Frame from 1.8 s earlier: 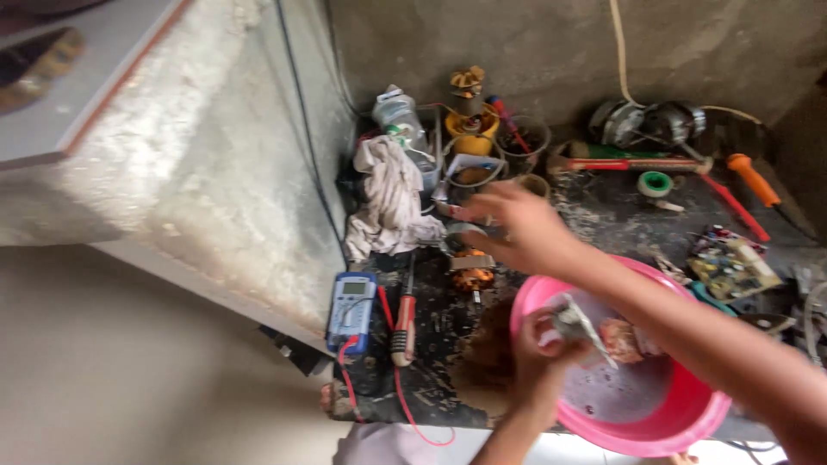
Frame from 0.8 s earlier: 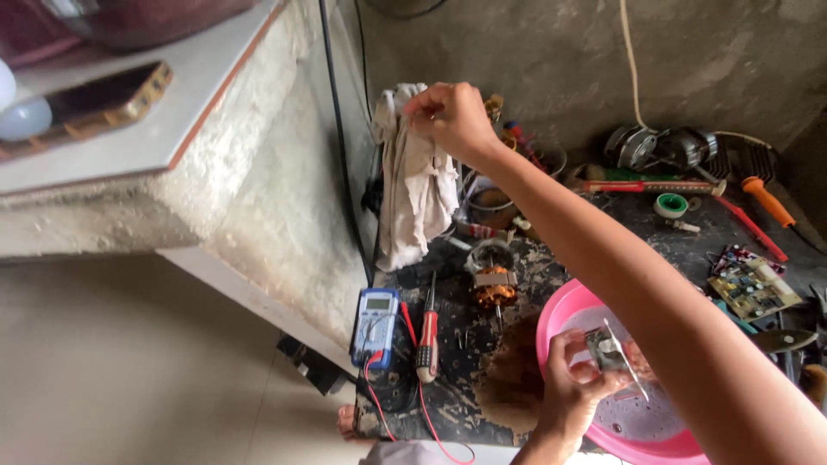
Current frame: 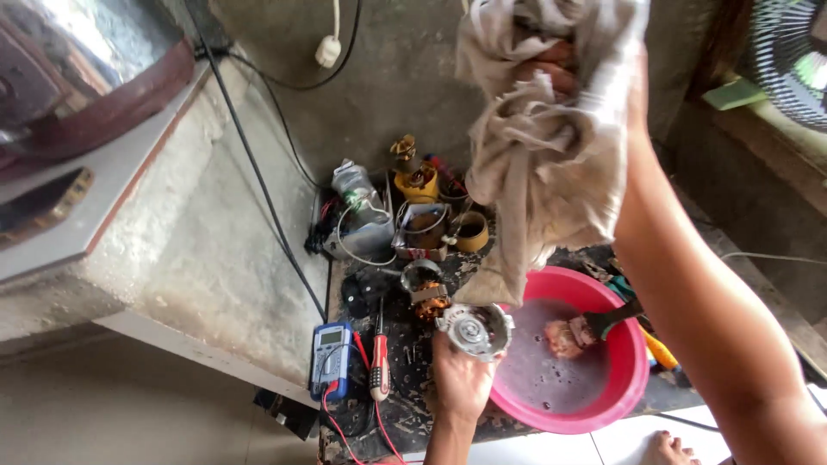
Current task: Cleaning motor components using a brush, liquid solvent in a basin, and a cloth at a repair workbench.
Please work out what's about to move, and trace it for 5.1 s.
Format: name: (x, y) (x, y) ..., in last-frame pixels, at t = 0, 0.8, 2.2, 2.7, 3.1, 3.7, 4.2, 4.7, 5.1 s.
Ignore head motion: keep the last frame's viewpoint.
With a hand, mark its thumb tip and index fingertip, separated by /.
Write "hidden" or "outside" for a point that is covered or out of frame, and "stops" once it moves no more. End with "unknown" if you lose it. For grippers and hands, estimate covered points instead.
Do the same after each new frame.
off-white cloth rag: (549, 142) (488, 342) (511, 335) (506, 300) (517, 334) (515, 337) (520, 396) (485, 367) (508, 391)
round metal motor end cap: (476, 331) hidden hidden (491, 301) hidden hidden hidden (489, 362) (502, 371)
left hand: (443, 324)/(473, 308) (405, 370)/(425, 352) (498, 298)/(500, 301) (511, 325)/(451, 305) (464, 315)/(479, 299) (484, 343)/(469, 316) (456, 373)/(473, 392) (426, 362)/(441, 337) (457, 356)/(483, 348)
right hand: (470, 165)/(446, 145) (483, 334)/(515, 324) (511, 326)/(507, 319) (527, 287)/(519, 282) (525, 304)/(509, 304) (538, 317)/(521, 305) (529, 370)/(524, 351) (513, 346)/(513, 359) (516, 341)/(517, 348)

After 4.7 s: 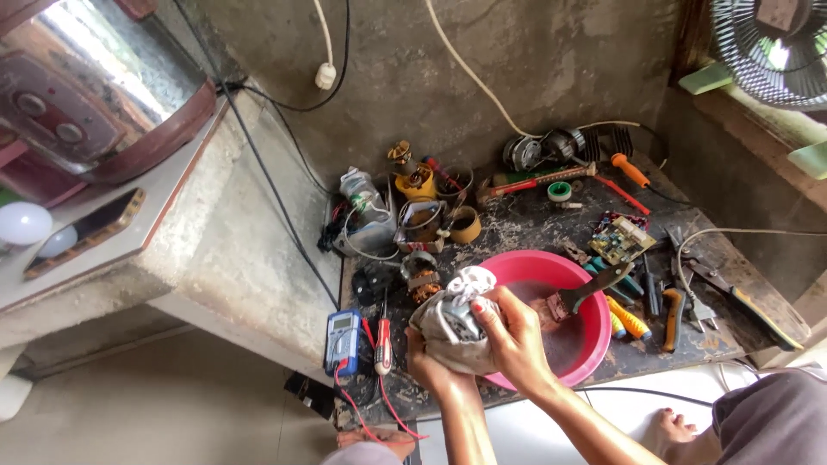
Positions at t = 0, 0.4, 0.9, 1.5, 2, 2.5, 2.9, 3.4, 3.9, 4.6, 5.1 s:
off-white cloth rag: (457, 325) (474, 346) (448, 363) (435, 372) (415, 381) (447, 407) (464, 392) (453, 371) (452, 308) (434, 373) (437, 378)
round metal motor end cap: (463, 323) (472, 327) (409, 346) (435, 359) (450, 327) (399, 370) (431, 318) (469, 301) (475, 296) (463, 306) (466, 230)
left hand: (413, 327)/(428, 307) (433, 317)/(461, 313) (380, 365)/(392, 337) (376, 348)/(395, 341) (390, 356)/(391, 336) (367, 389)/(374, 369) (433, 367)/(448, 334) (397, 353)/(411, 355) (456, 309)/(461, 294) (384, 318)/(396, 303) (387, 324)/(394, 312)
right hand: (475, 305)/(478, 317) (480, 301)/(483, 309) (496, 333)/(509, 349) (437, 335)/(459, 354) (479, 317)/(461, 312) (419, 370)/(415, 329) (452, 343)/(428, 300) (483, 334)/(468, 285) (504, 291)/(474, 286) (478, 302)/(441, 301) (497, 231)/(472, 233)

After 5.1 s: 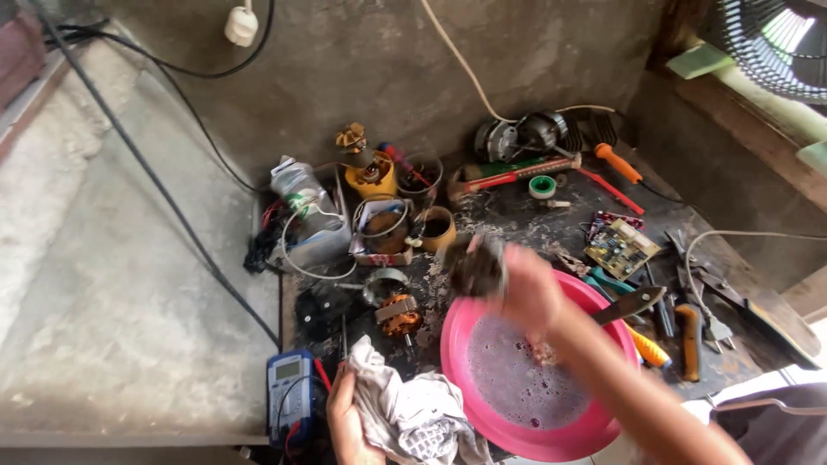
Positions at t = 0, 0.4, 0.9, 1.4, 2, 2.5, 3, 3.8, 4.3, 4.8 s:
green-handled paintbrush: (607, 314) (607, 314) (607, 314) (607, 314) (607, 314) (607, 314) (607, 314) (607, 314) (572, 332) (565, 333)
off-white cloth rag: (411, 413) (402, 403) (398, 408) (412, 414) (390, 352) (351, 390) (273, 213) stops
round metal motor end cap: (477, 266) (528, 197) (508, 204) (510, 208) stops
left hand: (352, 369)/(359, 351) (353, 369)/(361, 361) (352, 375)/(360, 366) (347, 366)/(359, 356) (322, 360)/(377, 328) (302, 401)/(324, 364) (321, 370)/(319, 364) (386, 299)/(344, 287) (382, 296)/(336, 301) (404, 314)/(359, 333)
right hand: (504, 256)/(466, 256) (517, 209)/(535, 175) (515, 230)/(499, 182) (448, 231)/(445, 194) (382, 318)/(363, 317) (317, 395)/(307, 397) (307, 327)/(313, 331) (645, 327)/(642, 321) (612, 305)/(610, 279) (595, 321)/(590, 307)

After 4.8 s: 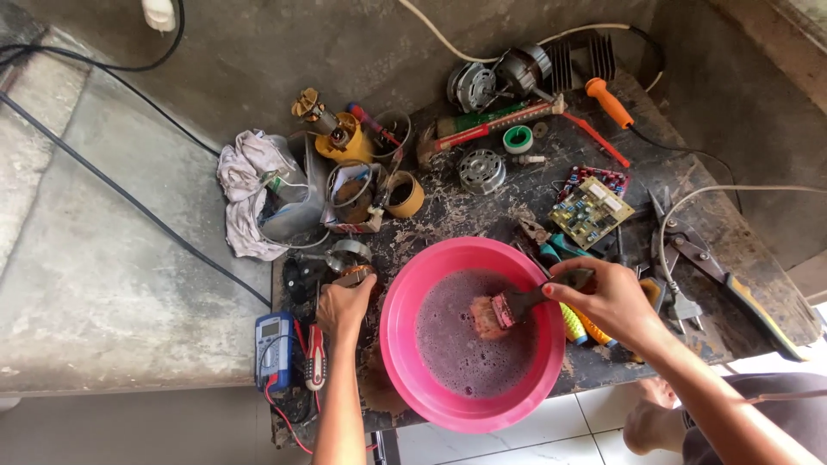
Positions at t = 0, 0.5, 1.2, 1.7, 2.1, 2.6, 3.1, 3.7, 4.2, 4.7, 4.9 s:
green-handled paintbrush: (527, 300) (498, 321) (497, 334) (506, 309) (513, 307) (512, 312) (510, 311) (498, 309) (502, 303) (515, 292) (518, 295)
motor with copper windings and shaft: (351, 271) (351, 270) (353, 271) (351, 272) (350, 273) (323, 289) (335, 323) (317, 335) (370, 334) (409, 326) (414, 324)
left hand: (375, 277)/(339, 294) (375, 274)/(337, 292) (344, 271)/(336, 288) (358, 276)/(327, 283) (374, 275)/(343, 296) (316, 305)/(319, 301) (322, 332)/(319, 321) (288, 354)/(318, 329) (349, 357)/(369, 341) (398, 343)/(403, 332) (401, 339)/(405, 331)
right hand: (548, 291)/(552, 275) (503, 337)/(497, 318) (523, 358)/(504, 340) (531, 340)/(519, 317) (534, 320)/(522, 307) (532, 322)/(519, 309) (523, 322)/(515, 310) (526, 316)/(509, 302) (527, 329)/(516, 312) (533, 312)/(524, 295) (537, 299)/(530, 288)

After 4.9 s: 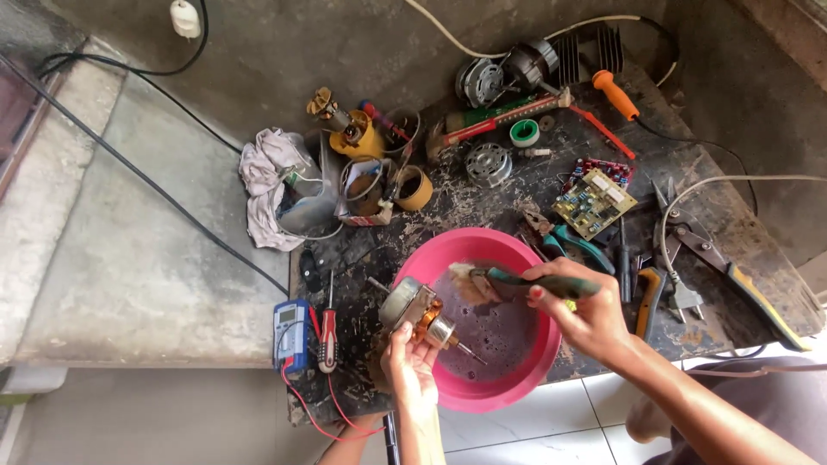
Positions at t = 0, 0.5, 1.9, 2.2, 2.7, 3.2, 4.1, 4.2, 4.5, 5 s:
green-handled paintbrush: (517, 285) (519, 291) (519, 287) (515, 290) (517, 288) (505, 298) (483, 343) (487, 345) (519, 284) (526, 286)
motor with copper windings and shaft: (417, 313) (425, 311) (427, 315) (426, 316) (429, 315) (431, 324) (413, 309) (416, 308) (424, 318) (421, 321)
left hand: (407, 327)/(411, 320) (417, 326)/(415, 320) (402, 329)/(424, 318) (399, 334)/(430, 320) (410, 332)/(417, 327) (422, 330)/(422, 325) (400, 325)/(409, 324) (399, 325)/(413, 326) (401, 334)/(431, 329) (395, 340)/(436, 320)
right hand: (532, 288)/(526, 278) (540, 288)/(528, 282) (543, 290)/(533, 285) (538, 290)/(527, 288) (549, 289)/(538, 282) (541, 301)/(528, 295) (516, 365)/(504, 354) (513, 363)/(503, 353) (552, 287)/(542, 280) (555, 278)/(543, 281)

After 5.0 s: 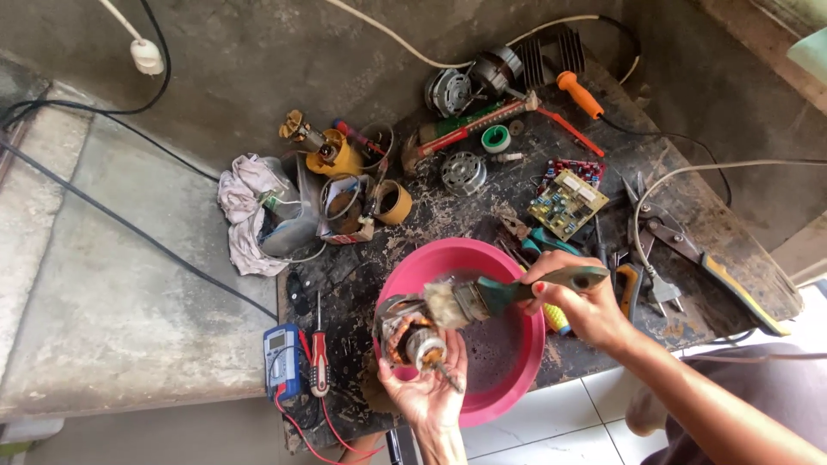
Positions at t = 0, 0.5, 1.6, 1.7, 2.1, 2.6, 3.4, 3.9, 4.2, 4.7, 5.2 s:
green-handled paintbrush: (507, 293) (498, 299) (504, 320) (501, 329) (478, 343) (498, 306) (497, 343) (517, 278) (510, 284) (502, 300) (499, 304)
left hand: (385, 356)/(426, 331) (392, 357)/(441, 337) (388, 356)/(425, 322) (383, 357)/(408, 326) (389, 357)/(416, 322) (383, 364)/(424, 335) (390, 363)/(436, 332) (390, 369)/(399, 338) (395, 370)/(399, 364) (406, 370)/(406, 375) (434, 374)/(423, 353)
right hand: (534, 284)/(523, 287) (529, 297)/(515, 294) (539, 302)/(523, 302) (532, 310)/(519, 311) (511, 331)/(497, 333) (528, 279)/(514, 281) (527, 311)/(513, 315) (558, 263)/(547, 260) (548, 270)/(537, 268) (537, 282)/(524, 284) (547, 296)/(530, 290)

